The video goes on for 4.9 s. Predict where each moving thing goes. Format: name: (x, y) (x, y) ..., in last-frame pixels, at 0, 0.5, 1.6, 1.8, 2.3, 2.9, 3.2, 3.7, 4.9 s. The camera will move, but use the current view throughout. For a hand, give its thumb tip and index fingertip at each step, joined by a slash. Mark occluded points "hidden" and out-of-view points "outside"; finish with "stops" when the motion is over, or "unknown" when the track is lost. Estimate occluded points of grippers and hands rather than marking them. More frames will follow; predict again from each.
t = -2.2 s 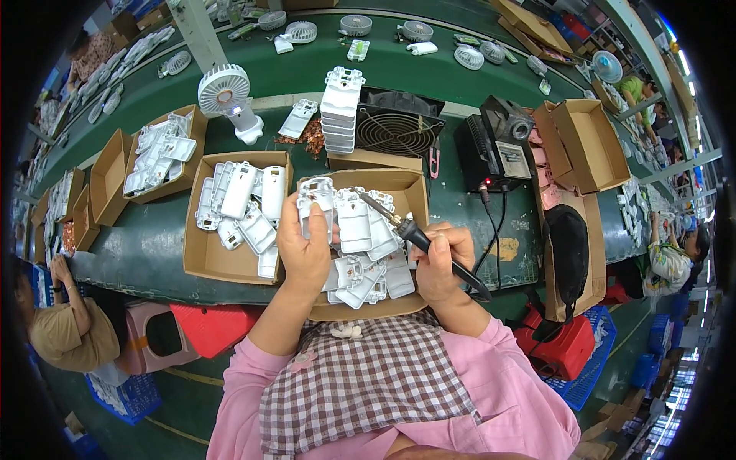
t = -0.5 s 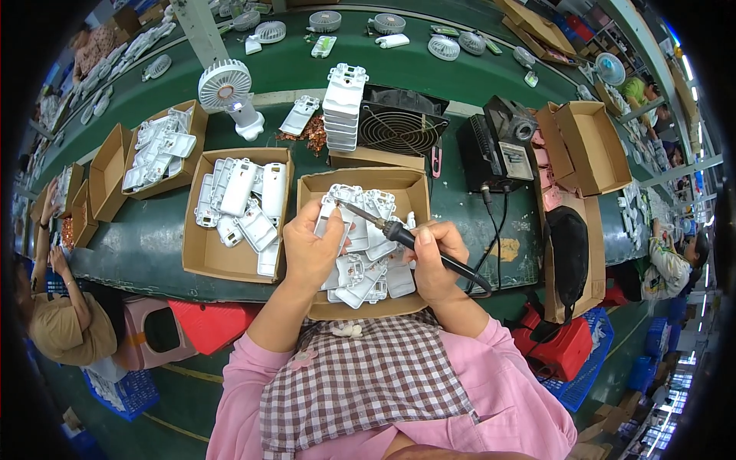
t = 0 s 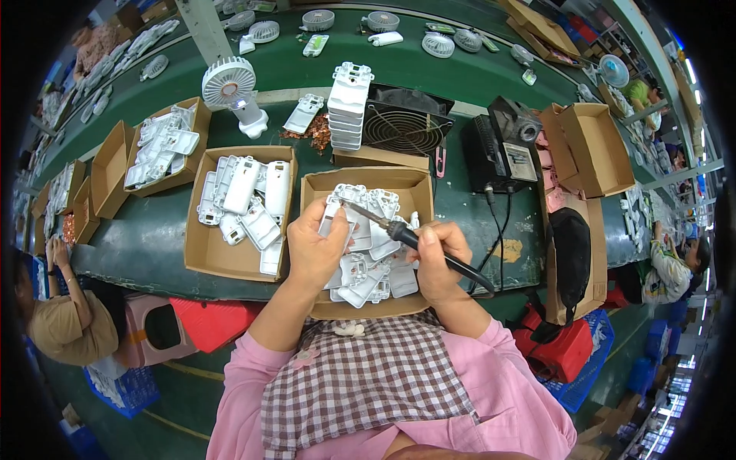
stack of white plastic casings: hidden hidden (244, 216) (246, 211) (260, 200) (251, 177) (255, 229) (253, 237) (226, 221)
left hand: (342, 211)/(348, 204) (255, 195)/(241, 171) (253, 220)/(224, 204) (252, 209)/(241, 200) (274, 201)/(270, 189) (253, 183)/(247, 160) (261, 234)/(256, 216) (262, 241)/(255, 232) (235, 229)/(238, 214)

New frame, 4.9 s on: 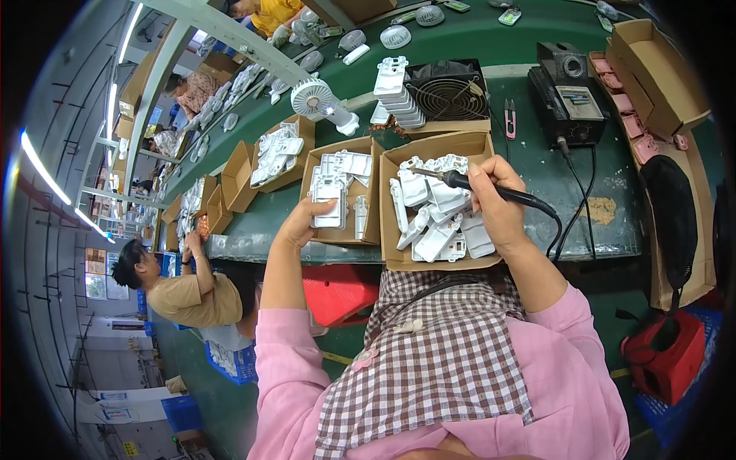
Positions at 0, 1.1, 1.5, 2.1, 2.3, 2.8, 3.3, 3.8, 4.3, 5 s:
black soldering iron: (471, 183) (479, 185) (493, 178) (501, 182) (502, 181) (500, 184) (509, 173) (502, 188) (484, 194) (474, 191)
stack of white plastic casings: (329, 199) (311, 230) (366, 181) (399, 173) (401, 174) (404, 176) (420, 175) (424, 170) (411, 169) (414, 170)
left hand: (336, 204)/(341, 194) (302, 234)/(318, 208) (393, 192)/(388, 172) (413, 183)/(410, 163) (409, 181)/(411, 163) (412, 189)/(417, 168) (426, 185)/(417, 157) (428, 182)/(414, 156) (423, 178)/(406, 158) (424, 180)/(407, 158)
right hand: (471, 169)/(473, 182) (481, 171)/(482, 184) (501, 164)/(495, 174) (514, 171)/(504, 175) (514, 170)/(508, 179) (508, 176)/(510, 183) (510, 156)/(514, 168) (500, 174)/(509, 181) (480, 187)/(489, 191) (470, 180)/(479, 188)

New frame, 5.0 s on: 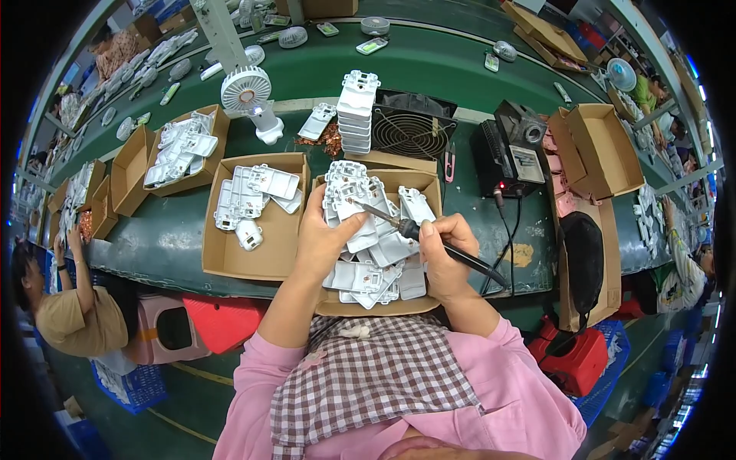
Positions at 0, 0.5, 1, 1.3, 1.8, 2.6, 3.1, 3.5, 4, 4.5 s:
black soldering iron: (424, 238) (425, 236) (424, 234) (424, 234) (445, 234) (422, 239) stops
left hand: (363, 216)/(341, 186) (363, 216)/(341, 186) (367, 218)/(343, 188) (367, 219)/(343, 187) (370, 213)/(346, 183) (343, 214)/(327, 181) (345, 213)/(326, 180) (345, 214)/(326, 181) (348, 217)/(333, 180) (349, 216)/(336, 181)
right hand: (423, 226)/(429, 235) (426, 224)/(431, 233) (427, 220)/(432, 233) (425, 221)/(430, 231) (454, 224)/(452, 229) (423, 226)/(424, 235) stops

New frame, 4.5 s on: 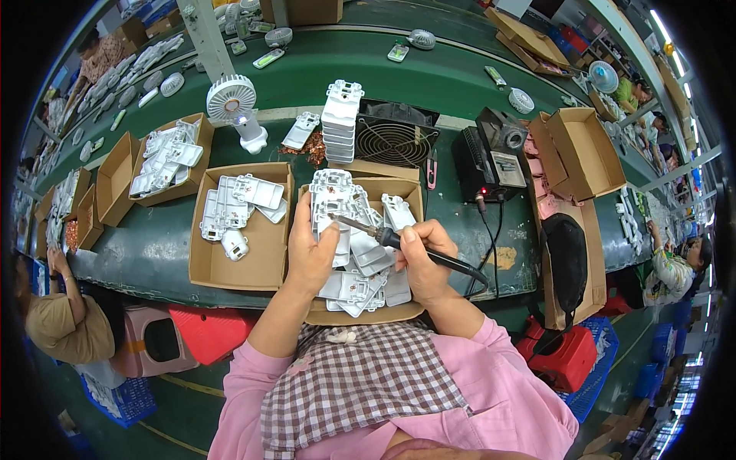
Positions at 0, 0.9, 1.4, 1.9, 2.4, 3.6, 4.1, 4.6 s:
black soldering iron: (406, 245) (416, 246) (411, 245) (410, 243) (413, 243) (421, 246) (416, 247) (409, 247)
stack of white plastic casings: (331, 210) (319, 207) (322, 209) (324, 211) (329, 211) (317, 206) (323, 214) (330, 218)
right hand: (407, 232)/(407, 240) (425, 239)/(422, 241) (414, 233)/(414, 241) (415, 234)/(412, 241) (417, 233)/(416, 239) (429, 235)/(425, 241) (422, 238)/(418, 242) (411, 235)/(410, 243)

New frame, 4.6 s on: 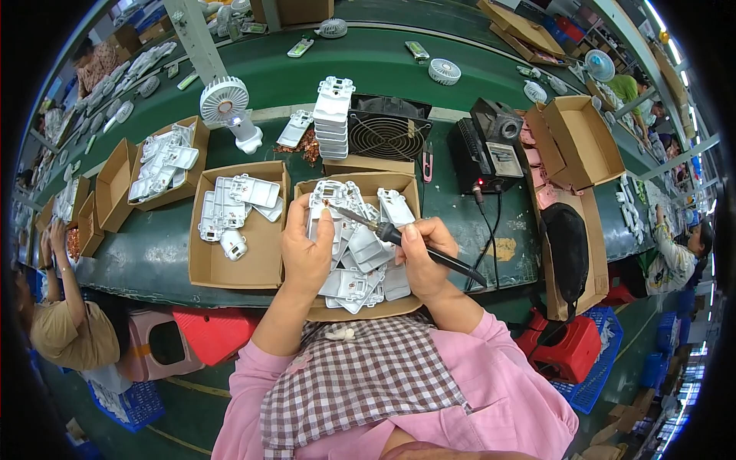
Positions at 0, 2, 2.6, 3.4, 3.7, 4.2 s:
black soldering iron: (405, 240) (418, 237) (420, 238) (402, 241) stops
left hand: (328, 212)/(322, 197) (342, 218)/(329, 202) (347, 223)/(336, 197) (327, 211)/(331, 202) (326, 211)/(330, 203) (328, 214)/(333, 209)
right hand: (406, 228)/(406, 237) (424, 227)/(423, 235) (427, 229)/(422, 232) (398, 229)/(400, 237) (397, 228)/(400, 237) (406, 224)/(406, 234)

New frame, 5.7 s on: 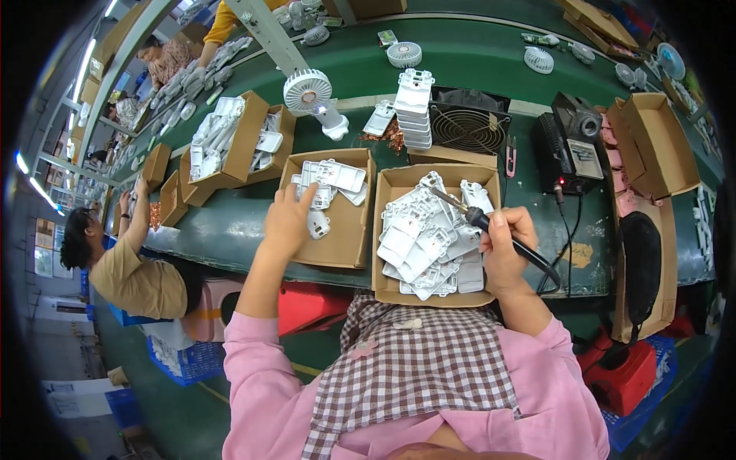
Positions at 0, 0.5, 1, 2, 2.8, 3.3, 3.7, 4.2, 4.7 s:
black soldering iron: (491, 227) (491, 229) (494, 229) (494, 226) (492, 225) (492, 224) (493, 223) (497, 224) (506, 224)
stack of white plastic casings: (314, 193) (326, 208) (331, 213) (343, 220) (348, 251) (319, 238) (312, 249) (318, 219) (410, 203)
left hand: (299, 217)/(315, 185) (328, 226)/(326, 198) (303, 206)/(307, 191) (330, 226)/(337, 209) (342, 258)/(346, 240) (310, 248)/(317, 224) (302, 251)/(315, 236) (318, 235)/(321, 200) (417, 206)/(417, 185)
right hand: (495, 215)/(494, 223) (492, 216)/(493, 225) (498, 215)/(497, 223) (497, 212)/(497, 222) (495, 211)/(496, 221) (496, 211)/(496, 221) (497, 209)/(497, 219) (502, 208)/(500, 218) (516, 214)/(511, 218)

